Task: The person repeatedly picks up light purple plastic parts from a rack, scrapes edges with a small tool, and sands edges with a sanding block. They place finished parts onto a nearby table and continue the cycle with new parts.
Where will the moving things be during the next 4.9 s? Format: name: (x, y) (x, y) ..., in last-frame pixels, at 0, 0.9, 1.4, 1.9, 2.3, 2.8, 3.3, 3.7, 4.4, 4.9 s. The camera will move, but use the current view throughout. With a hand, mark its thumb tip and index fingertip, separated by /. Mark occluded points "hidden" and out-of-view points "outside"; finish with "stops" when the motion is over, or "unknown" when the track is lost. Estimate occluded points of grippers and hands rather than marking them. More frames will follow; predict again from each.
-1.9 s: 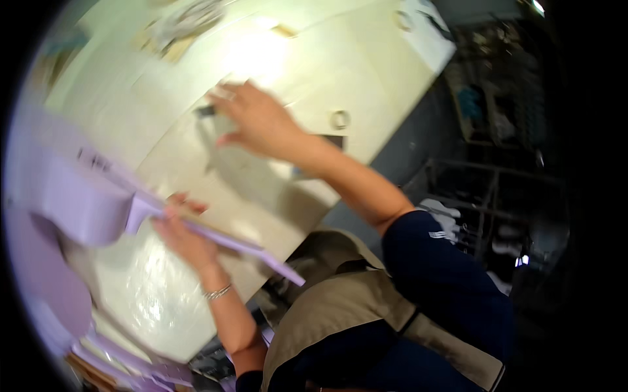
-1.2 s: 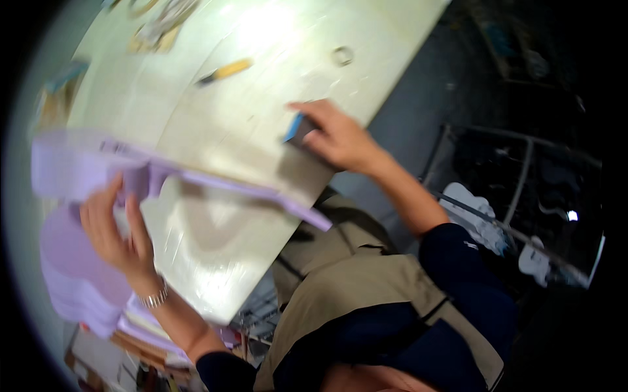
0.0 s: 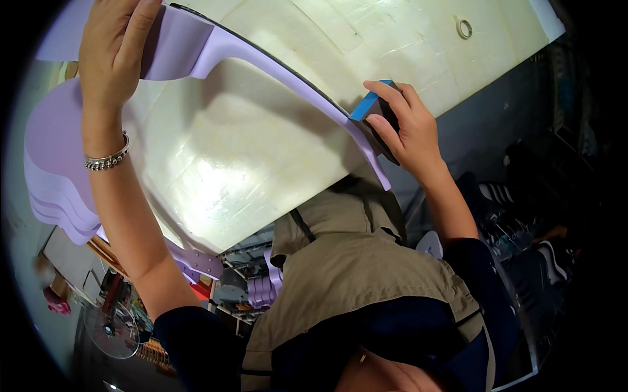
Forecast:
light purple ukulele: (186, 49) (180, 43) (187, 44) (178, 46) (173, 30) (264, 16) (355, 157) (347, 163) (341, 158) (338, 148)
dark sanding block with blue ends: (378, 120) (261, 37) (358, 103) (387, 138) (462, 177) (509, 183) (407, 93) (372, 106) (354, 102) (301, 81)
left hand: outside outside outside outside (237, 35)/(257, 20) unknown
right hand: (366, 115)/(371, 86) (247, 13)/outside (344, 84)/(339, 63) (382, 120)/(378, 102) (473, 157)/(469, 141) (532, 168)/(526, 147) (399, 61)/(385, 41) (357, 93)/(350, 72) (326, 93)/(331, 71) (271, 64)/(281, 50)

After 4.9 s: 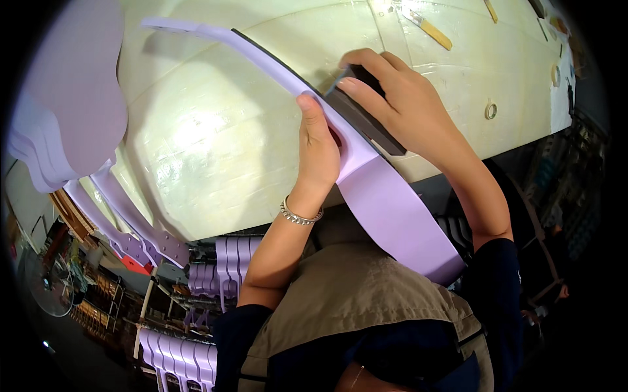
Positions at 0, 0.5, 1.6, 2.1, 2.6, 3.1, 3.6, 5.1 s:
light purple ukulele: (371, 184) (376, 179) (376, 183) (384, 165) (338, 295) (226, 324) (198, 281) (202, 280)
dark sanding block with blue ends: (363, 110) (300, 46) (378, 120) outside stops
left hand: (302, 93)/(330, 85) (311, 102)/(347, 115) (308, 100)/(347, 103) (328, 84)/(338, 81) (329, 313)/(303, 266) (242, 308)/(231, 309) (278, 273)/(275, 271) (296, 257)/(300, 253)
right hand: (349, 84)/(352, 68) (267, 24)/(276, 11) (350, 78)/(340, 66) outside (243, 369)/(201, 313) (247, 351)/(240, 348) (199, 286)/(196, 286) (224, 276)/(222, 273)

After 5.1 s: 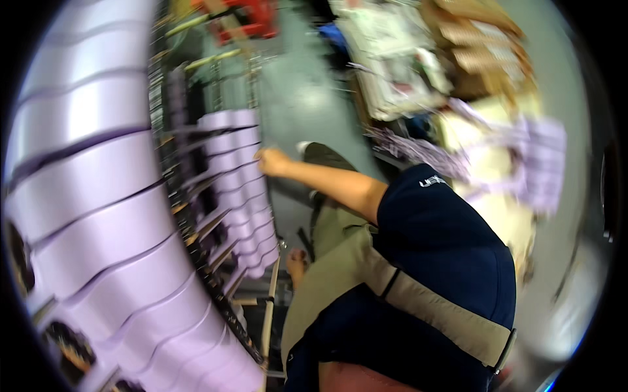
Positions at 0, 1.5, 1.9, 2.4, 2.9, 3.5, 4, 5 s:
pair of light purple ukuleles: (535, 188) (522, 291) (457, 354) (363, 359) (313, 344) (288, 361) (278, 353) (269, 346)
pair of light purple ukuleles: (535, 142) (526, 120) (524, 127) (538, 255) (407, 343) (381, 327) (383, 306) (368, 327)
left hand: (296, 250)/(299, 251) (490, 98)/(482, 103) (517, 141)/(507, 133) (538, 255)/(545, 238) (413, 342)/(419, 340) (372, 316)/(378, 312) (374, 293)/(378, 295) (357, 316)/(361, 308)
right hand: (257, 165)/(252, 157) (555, 304)/(554, 307) (472, 358)/(469, 367) (369, 359)/(363, 360) (314, 342)/(307, 342) (266, 358)/(263, 357) (253, 351)/(249, 349) (245, 342)/(239, 341)

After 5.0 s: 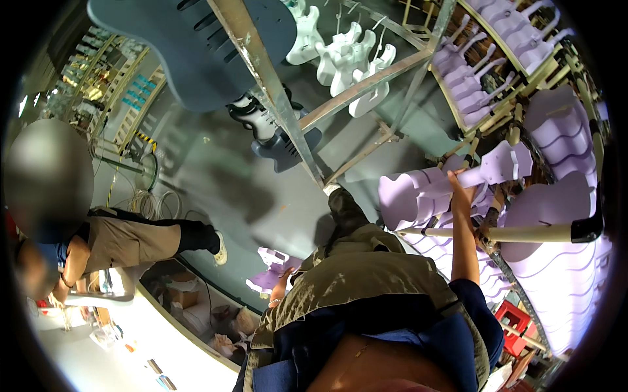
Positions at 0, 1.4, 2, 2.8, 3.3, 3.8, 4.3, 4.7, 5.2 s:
pair of light purple ukuleles: (427, 194) (440, 163) (479, 71) (486, 48) (470, 48) (441, 24) (439, 23) (429, 20) (406, 18)
pair of light purple ukuleles: (277, 274) (294, 247) (397, 113) (435, 74) (411, 49) (388, 37) (388, 10) (407, 8) (428, 14)
left hand: (298, 270)/(292, 268) (308, 259)/(302, 254) (399, 128)/(403, 119) (439, 86)/(438, 78) (419, 57)/(412, 51) (390, 34)/(382, 30) (392, 12)/(389, 10) (400, 6)/(402, 5) (424, 12)/(429, 11)
right hand: (452, 175)/(459, 173) (453, 147)/(456, 151) (483, 72)/(492, 73) (488, 46)/(491, 49) (467, 47)/(469, 45) (438, 28)/(441, 24) (438, 23)/(442, 22) (424, 20)/(430, 21) (398, 13)/(401, 14)

